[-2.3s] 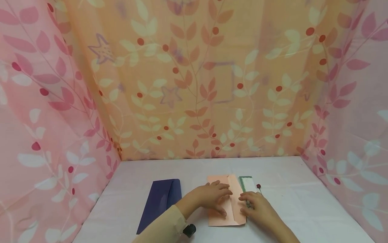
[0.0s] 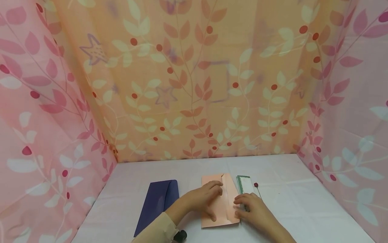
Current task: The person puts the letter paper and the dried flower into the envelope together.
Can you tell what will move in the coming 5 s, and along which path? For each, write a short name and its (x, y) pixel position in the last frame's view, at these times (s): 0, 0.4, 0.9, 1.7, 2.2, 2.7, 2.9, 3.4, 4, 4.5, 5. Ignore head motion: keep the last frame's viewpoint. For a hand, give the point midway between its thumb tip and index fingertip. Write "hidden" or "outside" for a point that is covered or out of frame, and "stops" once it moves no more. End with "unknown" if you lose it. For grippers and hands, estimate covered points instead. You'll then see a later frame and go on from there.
folded green and white letter paper: (247, 189) (247, 189) (247, 189) (247, 194) (248, 195) (248, 195) (249, 194) (249, 195) (248, 196) (247, 189) (238, 192)
right hand: (234, 209) (246, 200) (252, 201) (254, 205) (255, 205) (255, 204) (255, 204) (254, 203) (256, 201) (254, 194) (244, 197)

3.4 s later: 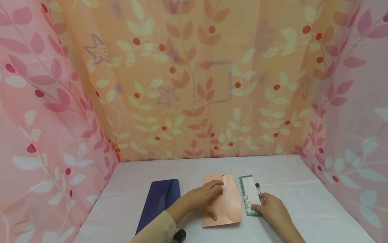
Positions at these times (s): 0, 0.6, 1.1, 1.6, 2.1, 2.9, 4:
folded green and white letter paper: (250, 195) (250, 196) (248, 189) (239, 192) (237, 194) (232, 195) (227, 196)
right hand: (255, 203) (257, 201) (255, 195) (246, 197) (243, 198) (238, 199) (230, 201)

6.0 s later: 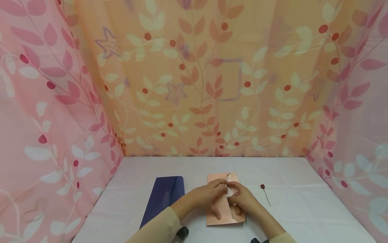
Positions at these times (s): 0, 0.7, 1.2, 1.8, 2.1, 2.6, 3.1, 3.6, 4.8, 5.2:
right hand: (226, 193) (225, 192) (228, 193) (228, 193) (231, 191) (240, 186) (252, 181) (261, 182) (262, 189) (264, 186)

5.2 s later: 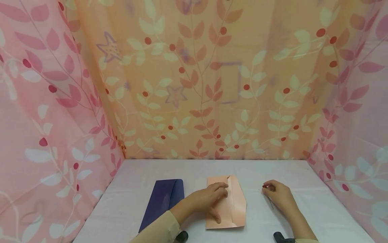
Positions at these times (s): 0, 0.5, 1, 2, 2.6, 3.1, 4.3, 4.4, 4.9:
dried red flower: (267, 194) (267, 191) (262, 186) (246, 190) (235, 192) (229, 191) hidden hidden hidden
right hand: (264, 189) (263, 184) (257, 179) (245, 182) (236, 187) (228, 190) (224, 191) stops

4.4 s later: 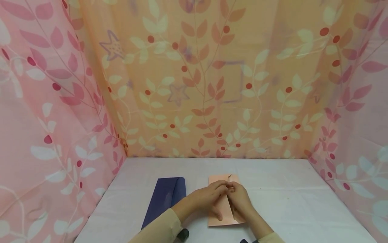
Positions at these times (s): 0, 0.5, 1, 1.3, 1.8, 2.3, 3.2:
right hand: (225, 190) (225, 190) (225, 191) (226, 192) (233, 197) (239, 201) (250, 203)

